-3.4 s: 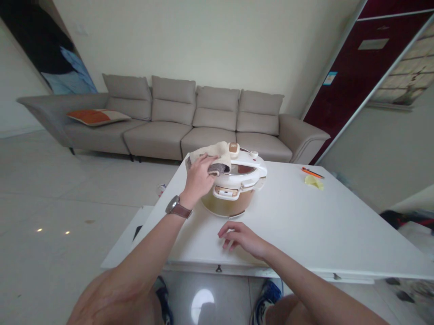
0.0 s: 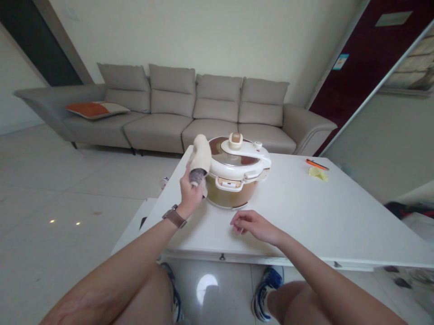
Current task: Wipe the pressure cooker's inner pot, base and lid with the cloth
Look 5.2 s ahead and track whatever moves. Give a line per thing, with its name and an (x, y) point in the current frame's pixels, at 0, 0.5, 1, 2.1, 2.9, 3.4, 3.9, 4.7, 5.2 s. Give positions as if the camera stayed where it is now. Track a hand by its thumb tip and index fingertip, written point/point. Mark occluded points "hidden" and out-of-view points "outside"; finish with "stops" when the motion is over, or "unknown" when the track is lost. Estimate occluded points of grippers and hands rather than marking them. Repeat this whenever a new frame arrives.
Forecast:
beige patterned cloth: (199, 162) (227, 175) (227, 179) (197, 174) (207, 186) (201, 188) (215, 208) (210, 203) (206, 202)
left hand: (203, 175)/(202, 165) (229, 195)/(237, 182) (233, 199)/(241, 190) (203, 179)/(202, 177) (215, 196)/(215, 190) (205, 185)/(205, 184) (219, 201)/(218, 199) (208, 194)/(209, 193) (200, 190)/(202, 188)
right hand: (234, 225)/(232, 227) (231, 229)/(230, 232) (231, 235)/(229, 238) (232, 239)/(228, 242) (233, 236)/(230, 239) (234, 237)/(231, 240) (254, 209)/(251, 211) stops

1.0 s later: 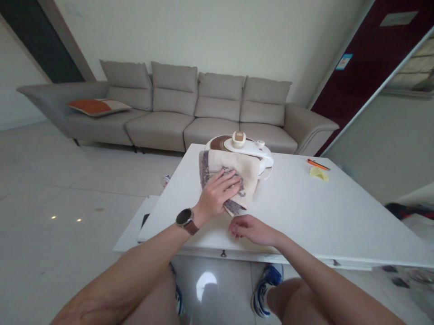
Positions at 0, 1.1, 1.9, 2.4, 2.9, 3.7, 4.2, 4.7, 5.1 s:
beige patterned cloth: (229, 177) (199, 171) (210, 184) (203, 186) (217, 205) (212, 201) (208, 200) (215, 205) (239, 217)
left hand: (235, 197)/(244, 188) (205, 176)/(204, 175) (218, 194)/(217, 187) (208, 183)/(207, 182) (221, 198)/(219, 197) (210, 191)/(211, 191) (202, 187)/(204, 186) (216, 198)/(214, 197) (230, 202)/(237, 199)
right hand: (232, 232)/(230, 234) (234, 235)/(230, 238) (234, 233)/(231, 236) (235, 234)/(232, 237) (256, 206)/(252, 209) (258, 206)/(255, 208) (256, 207)/(254, 211) (257, 208)/(255, 211) (263, 196)/(262, 201)

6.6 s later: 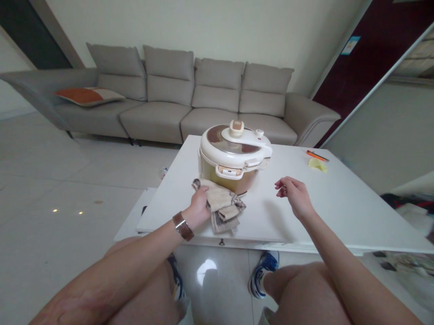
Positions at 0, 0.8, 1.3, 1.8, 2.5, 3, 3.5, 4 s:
beige patterned cloth: (221, 203) (195, 153) (196, 157) (198, 148) (215, 162) (221, 159) (211, 147) (194, 157)
left hand: (213, 189)/(216, 186) (203, 162)/(201, 155) (204, 167)/(200, 159) (207, 167)/(204, 155) (225, 181)/(233, 170) (234, 177)/(246, 168) (211, 164)/(223, 149) (197, 157)/(196, 150)
right hand: (280, 180)/(276, 186) (276, 183)/(272, 188) (273, 182)/(270, 188) (270, 183)/(269, 189) (269, 184)/(267, 190) (266, 184)/(265, 191) stops

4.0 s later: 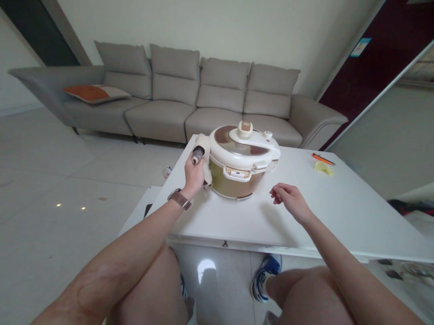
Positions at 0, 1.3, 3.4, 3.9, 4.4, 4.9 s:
beige patterned cloth: (201, 157) (213, 195) hidden (197, 188) (188, 199) (188, 201)
left hand: (204, 157)/(203, 150) (211, 184)/(210, 184) unknown
right hand: (272, 188)/(271, 195) (274, 189)/(274, 196) (283, 185)/(281, 191) (284, 186)/(281, 192) (282, 187)/(280, 193) (279, 187)/(277, 193)

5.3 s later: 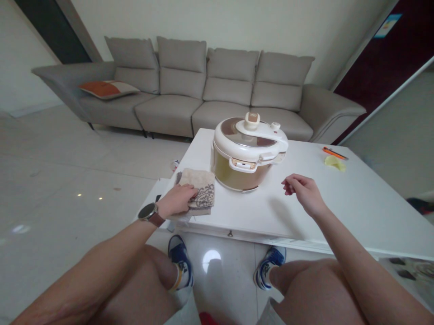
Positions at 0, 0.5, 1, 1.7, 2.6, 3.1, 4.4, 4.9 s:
beige patterned cloth: (195, 191) (190, 193) (188, 197) (187, 198) (189, 197) (196, 202) stops
white and gold pressure cooker: (248, 153) (248, 153) (248, 153) (248, 153) (248, 153) (248, 153) (260, 158) (268, 162)
left hand: (186, 204)/(193, 200) (183, 186)/(187, 181) (175, 193)/(172, 194) (172, 201)/(168, 201) (183, 178)/(180, 180) (213, 164)/(210, 149) (207, 165)/(210, 156) (237, 136)/(238, 140)
right hand: (284, 179)/(282, 185) (286, 179)/(284, 185) (282, 179)/(281, 186) (281, 180)/(281, 186) (278, 178)/(278, 187) (273, 177)/(272, 182) (299, 165)/(294, 172) (318, 167)/(309, 179)

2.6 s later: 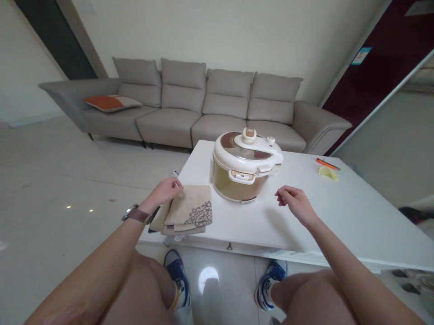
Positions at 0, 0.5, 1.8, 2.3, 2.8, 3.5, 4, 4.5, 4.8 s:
beige patterned cloth: (188, 209) (195, 214) stops
white and gold pressure cooker: (245, 165) (245, 165) (258, 170) (265, 173) (266, 173) (260, 173) (252, 181) stops
left hand: (183, 189)/(180, 191) (212, 175)/(210, 161) (207, 176)/(209, 167) (235, 149)/(236, 152) (243, 142)/(241, 146) (232, 148)/(227, 151) (214, 163)/(212, 167) (215, 157)/(214, 168) (216, 157)/(215, 167)
right hand: (275, 189)/(276, 197) (270, 188)/(270, 192) (294, 176)/(290, 183) (312, 177)/(304, 189) (307, 184)/(300, 194) (303, 178)/(300, 188) (296, 175)/(296, 181) (303, 174)/(303, 185) (299, 171)/(301, 182)

